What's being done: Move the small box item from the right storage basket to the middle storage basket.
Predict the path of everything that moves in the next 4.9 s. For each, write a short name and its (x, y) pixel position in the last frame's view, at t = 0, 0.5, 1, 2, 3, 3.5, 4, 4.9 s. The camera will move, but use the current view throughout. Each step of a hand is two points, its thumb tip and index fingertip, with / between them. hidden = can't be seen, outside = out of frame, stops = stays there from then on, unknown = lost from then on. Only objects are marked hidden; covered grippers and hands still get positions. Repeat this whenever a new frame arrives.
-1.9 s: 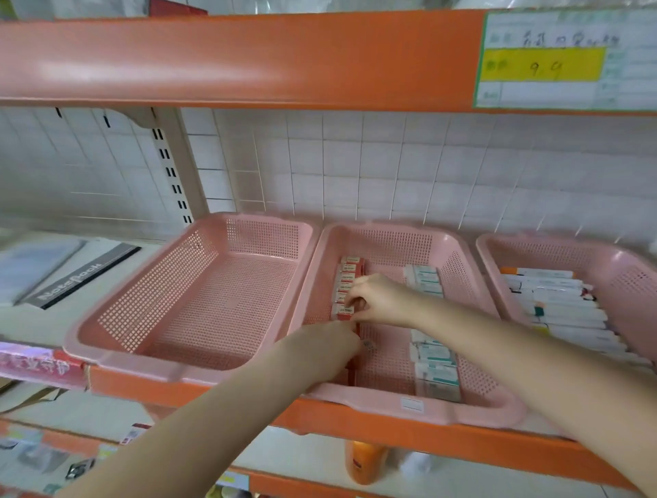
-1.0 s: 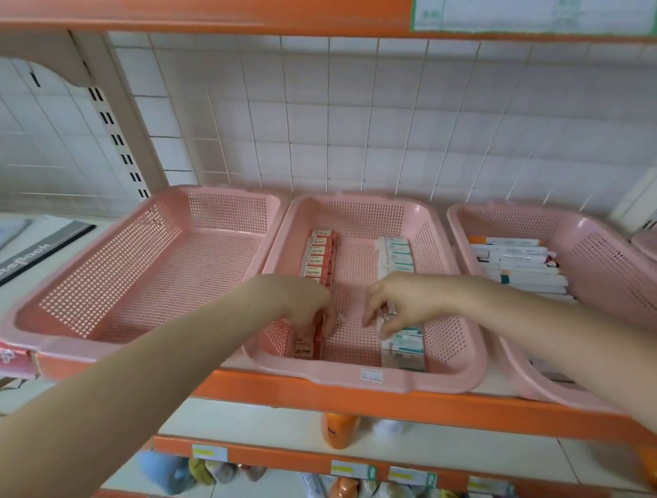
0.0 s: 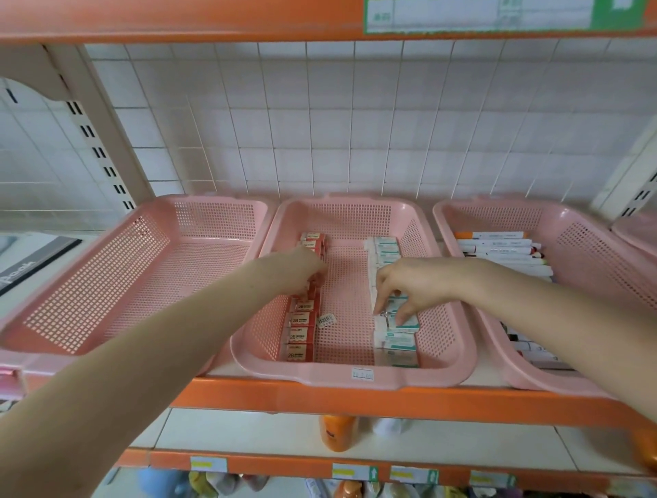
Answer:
left hand: (305, 291)/(320, 282) (307, 288)/(328, 261) (301, 269)/(305, 263) (300, 262)/(310, 262) (304, 271)/(314, 264) (635, 267)/(647, 240) outside outside
right hand: (391, 320)/(367, 309) (393, 321)/(361, 305) (386, 269)/(368, 256) (376, 246)/(370, 243) (391, 215)/(360, 212) outside outside outside

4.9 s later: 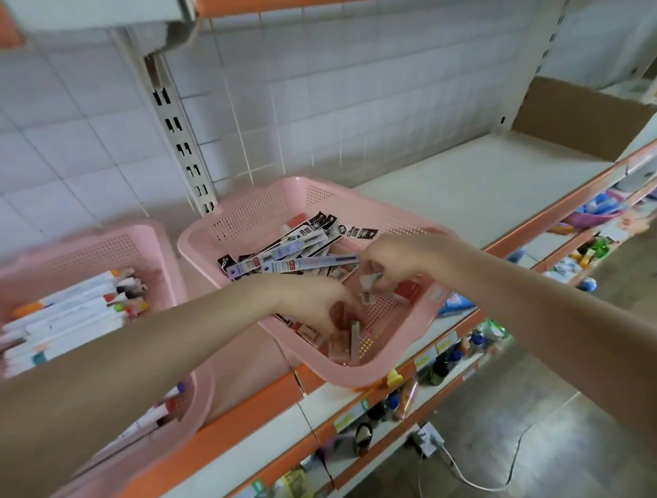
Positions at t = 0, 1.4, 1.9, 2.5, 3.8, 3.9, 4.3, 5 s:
teal and white small box: (355, 339) outside outside outside outside outside outside outside
teal and white small box: (370, 279) outside outside outside outside outside outside outside
left hand: (341, 342)/(365, 327) outside outside outside outside outside outside outside
right hand: (371, 288)/(364, 271) outside outside outside outside outside outside outside

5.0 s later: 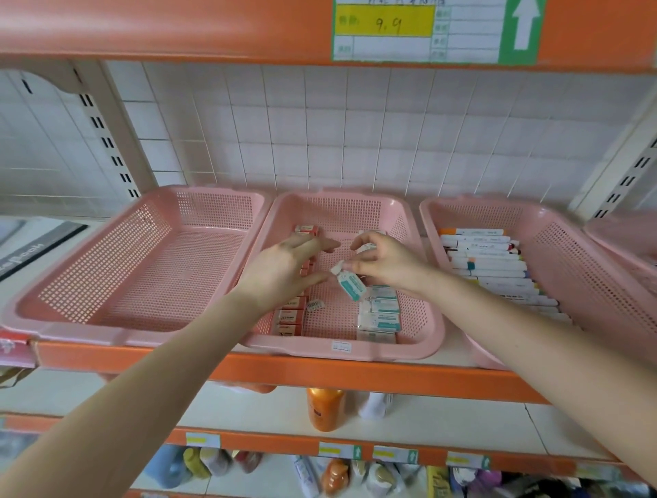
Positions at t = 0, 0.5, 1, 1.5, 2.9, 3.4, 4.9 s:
teal and white small box: (350, 282) (359, 314) (384, 321) (385, 321) hidden hidden hidden
red and white small box: hidden hidden hidden hidden outside outside (310, 282)
red and white small box: hidden hidden hidden hidden hidden outside (349, 239)
left hand: (334, 279)/(333, 248) (346, 315)/(342, 294) (364, 328)/(358, 318) (443, 235)/(435, 240) outside outside (313, 294)/(309, 274)
right hand: (340, 266)/(347, 252) (371, 264)/(371, 253) (389, 268)/(384, 272) (487, 239)/(475, 227) outside outside (349, 256)/(328, 226)

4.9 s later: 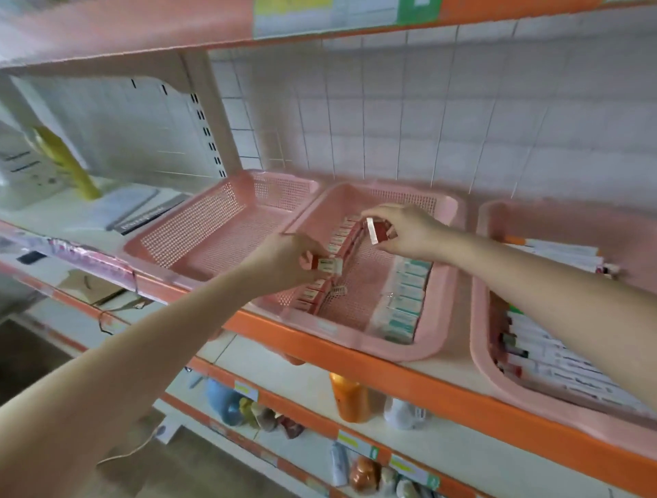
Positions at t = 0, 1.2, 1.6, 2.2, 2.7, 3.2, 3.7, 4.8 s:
red and white small box: (327, 265) (363, 277) (363, 277) (363, 277) (361, 278) (359, 278) (368, 246) (362, 243)
red and white small box: (377, 230) (363, 224) (358, 226) (341, 235) (316, 264) (318, 257) hidden hidden
left hand: (326, 276)/(329, 258) (359, 234)/(365, 216) (358, 236)/(356, 214) (329, 236)/(335, 220) (297, 247)/(309, 231) (324, 239)/(335, 230) (355, 237)/(359, 228) (353, 248)/(361, 224)
right hand: (376, 248)/(361, 216) (379, 238)/(366, 220) (366, 237)/(360, 213) (343, 246)/(347, 233) (312, 273)/(326, 261) (356, 286)/(357, 268) (366, 254)/(364, 236) (357, 229)/(362, 216)

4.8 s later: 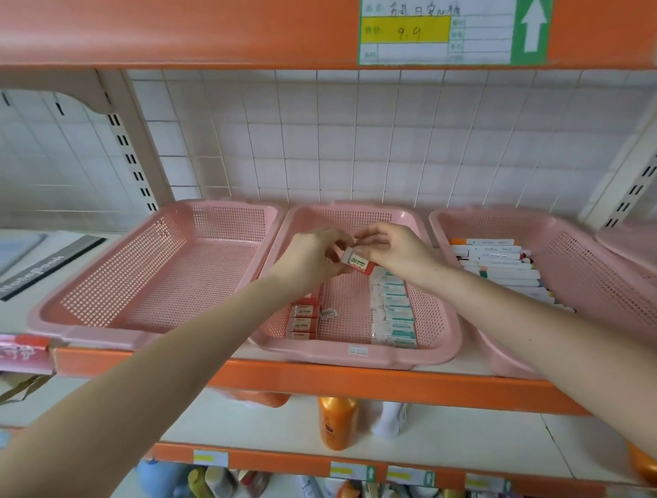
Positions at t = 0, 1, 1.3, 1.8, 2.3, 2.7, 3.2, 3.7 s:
red and white small box: (358, 262) (302, 309) (299, 308) hidden hidden hidden hidden hidden
lavender pen refill packet: hidden hidden hidden hidden outside outside (655, 302) outside
left hand: (350, 268)/(351, 243) (265, 269)/(274, 247) (280, 259)/(290, 238) (442, 247)/(451, 231) outside outside outside outside
right hand: (351, 249)/(351, 235) (302, 317)/(308, 297) (300, 303)/(307, 287) (490, 253)/(491, 246) outside outside outside outside

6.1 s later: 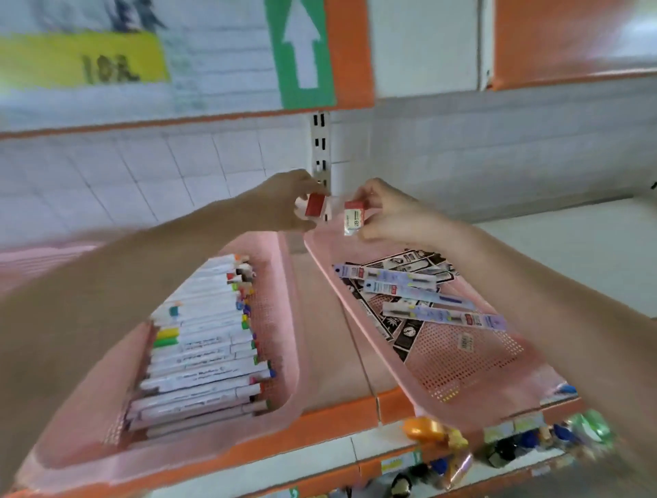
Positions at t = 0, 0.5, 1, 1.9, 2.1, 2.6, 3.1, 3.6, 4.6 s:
red and white small box: (354, 218) (15, 297) outside outside outside outside outside hidden hidden
right hand: (358, 236)/(353, 203) (11, 332)/outside outside outside outside outside outside outside outside

